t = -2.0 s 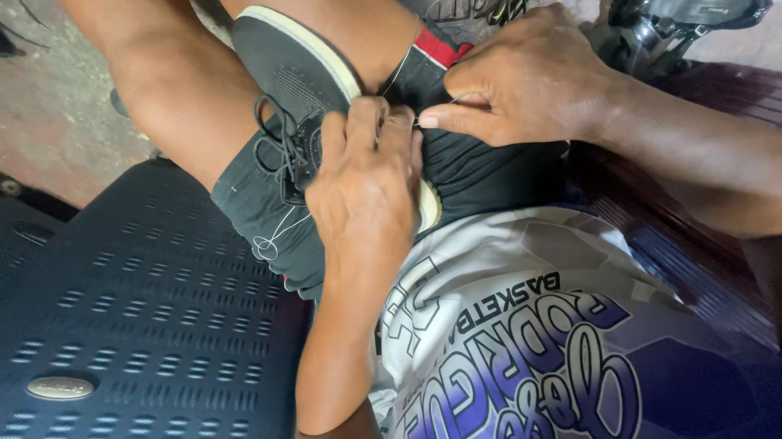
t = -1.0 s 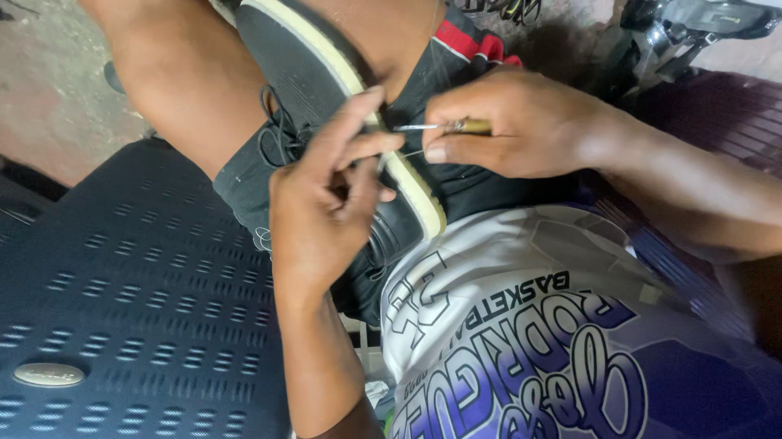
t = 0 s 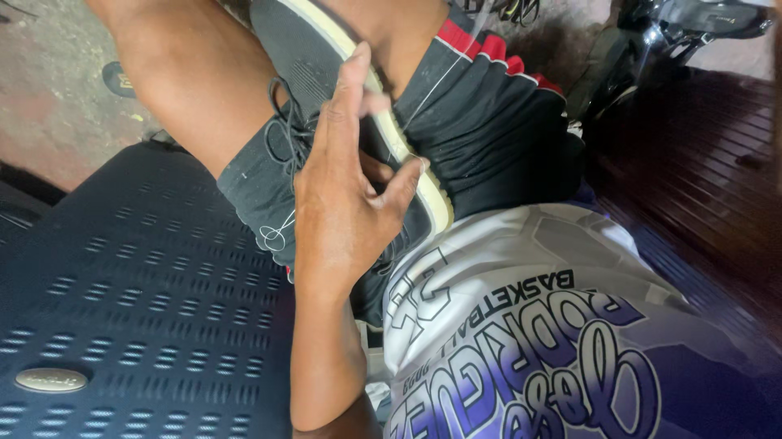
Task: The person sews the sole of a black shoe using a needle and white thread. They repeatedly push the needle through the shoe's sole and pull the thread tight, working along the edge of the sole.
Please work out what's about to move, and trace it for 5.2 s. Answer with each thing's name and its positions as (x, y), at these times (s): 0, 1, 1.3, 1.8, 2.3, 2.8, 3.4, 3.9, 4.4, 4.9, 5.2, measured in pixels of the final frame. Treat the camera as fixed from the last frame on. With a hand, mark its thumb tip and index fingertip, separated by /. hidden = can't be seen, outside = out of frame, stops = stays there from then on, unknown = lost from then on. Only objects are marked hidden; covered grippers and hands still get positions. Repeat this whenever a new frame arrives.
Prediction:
black shoe with cream sole: (342, 104) (350, 127) (350, 132) (360, 140) (364, 138) (350, 139) (348, 129) (353, 123) (353, 119) (354, 123) (345, 124)
wooden-handled sewing awl: (417, 127) (427, 123) (421, 124) (428, 120) (427, 116) (418, 126) (413, 125) (425, 124) (425, 120) (437, 71) (382, 109)
white thread: (434, 85) (401, 117) (401, 119) (323, 192) (321, 221) (332, 213) (307, 217) (266, 217) stops
left hand: (418, 170)/(351, 53) (347, 215)/(338, 199) (357, 197)/(341, 214) (326, 223)/(296, 202) (270, 261)/(294, 256) (332, 225)/(322, 225) (249, 268)/(241, 284) (362, 184)/(353, 188) (353, 190)/(350, 200) (370, 191)/(366, 183) (367, 185)/(371, 187)
right hand: (480, 83)/(477, 65) (406, 178)/(383, 112) (391, 189)/(373, 109) (398, 184)/(384, 111) (398, 179)/(385, 106) (386, 190)/(371, 115) (387, 185)/(375, 111) (427, 180)/(399, 80) (402, 173)/(407, 111) (395, 100)/(423, 99) (348, 121)/(375, 124)

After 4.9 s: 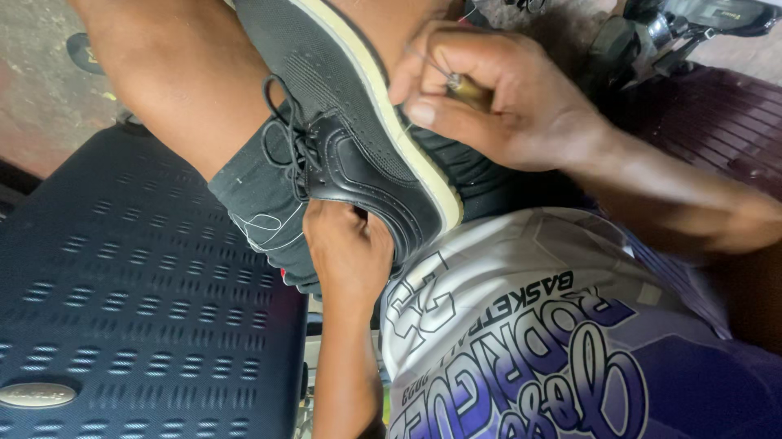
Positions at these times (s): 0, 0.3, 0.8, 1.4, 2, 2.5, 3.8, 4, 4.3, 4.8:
black shoe with cream sole: (357, 128) (349, 131) (351, 129) (345, 141) (340, 158) (347, 153) (355, 153) (359, 148) (366, 147) (361, 140)
wooden-handled sewing awl: (456, 83) (393, 119) (426, 135) (467, 154) (406, 188) hidden (431, 131) (442, 120) (448, 115) (449, 120)
white thread: (264, 226) (264, 228) (262, 228) (258, 235) (257, 236) (257, 236) (285, 239) (286, 254) (337, 223) (269, 238)
left hand: (373, 200)/(369, 191) (370, 193)/(373, 194) (363, 207)/(366, 184) (363, 201)/(367, 168) (362, 234)/(370, 225) (370, 215)/(373, 202) (306, 257)/(321, 251) (257, 285)/(252, 278) (337, 245)/(317, 230) (322, 225)/(342, 229)
right hand: (411, 113)/(439, 111) (356, 131)/(384, 133) (386, 94)/(396, 115) (459, 148)/(435, 137) (446, 192)/(408, 174) (431, 183)/(415, 167) (403, 148)/(408, 142) (412, 135)/(415, 133) (417, 135)/(419, 129) (418, 144)/(416, 133)

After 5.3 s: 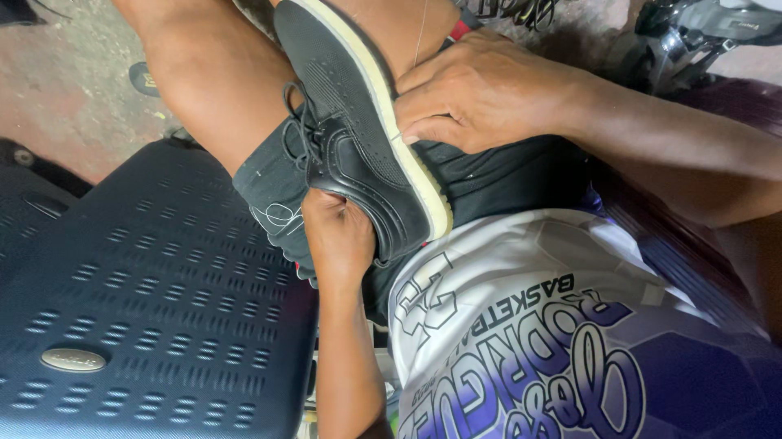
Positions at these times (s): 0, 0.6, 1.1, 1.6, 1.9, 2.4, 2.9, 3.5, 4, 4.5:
black shoe with cream sole: (360, 137) (363, 131) (361, 135) (357, 135) (353, 136) (349, 106) (357, 108) (353, 115) (353, 119) (370, 128)
wooden-handled sewing awl: (402, 134) (403, 132) (415, 130) (424, 119) (447, 116) (437, 132) (469, 114) hidden hidden (444, 81)
white thread: (281, 217) (279, 210) (276, 217) (407, 126) (417, 118) (420, 130) (424, 135) (423, 119) (415, 80) (431, 107)
left hand: (357, 169)/(372, 172) (363, 174)/(370, 180) (368, 177)/(373, 180) (355, 179)/(354, 170) (340, 206)/(334, 196) (423, 133)/(415, 128) (381, 140)/(359, 77) (427, 171)/(350, 56) (428, 163)/(349, 45) (334, 204)/(342, 181)
right hand: (413, 139)/(406, 129) (413, 140)/(412, 125) (403, 152)/(443, 130) (439, 126)/(498, 110) (464, 126)/(531, 113) (451, 148)/(505, 123) (446, 148)/(441, 130) (438, 94)/(447, 78) (488, 104)/(475, 75) (457, 104)/(429, 78)

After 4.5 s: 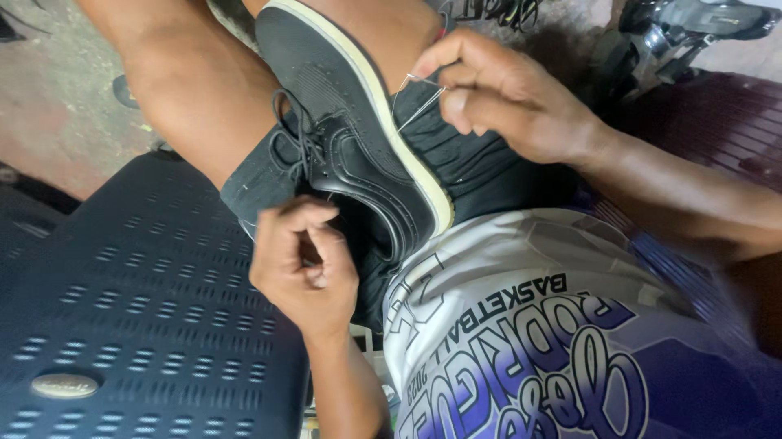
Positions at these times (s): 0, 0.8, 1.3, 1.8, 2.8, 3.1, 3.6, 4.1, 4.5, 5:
black shoe with cream sole: (357, 134) (342, 140) (347, 144) (350, 132) (336, 137) (334, 138) (335, 133) (332, 145) (330, 159) (329, 162)
wooden-handled sewing awl: (430, 83) (410, 134) (411, 128) (417, 111) (377, 96) (325, 95) (385, 78) (449, 60) (400, 180) (388, 181)
white thread: (418, 110) (303, 236) (275, 232) (274, 229) (271, 233) (268, 234) (271, 227) stops
left hand: (324, 213)/(331, 189) (264, 268)/(275, 304) (353, 209)/(340, 196) (352, 192)/(347, 215) (350, 195)/(345, 225) (345, 196)/(338, 237) (404, 189)/(362, 194) (372, 210)/(360, 183) (369, 235)/(359, 221) (372, 233)/(360, 219)
right hand: (444, 106)/(415, 80) (376, 190)/(362, 109) (390, 181)/(367, 82) (398, 167)/(381, 81) (350, 106)/(371, 125) (329, 109)/(368, 117) (343, 93)/(375, 114) (471, 57)/(443, 63) (428, 182)/(401, 172) (424, 180)/(392, 169)

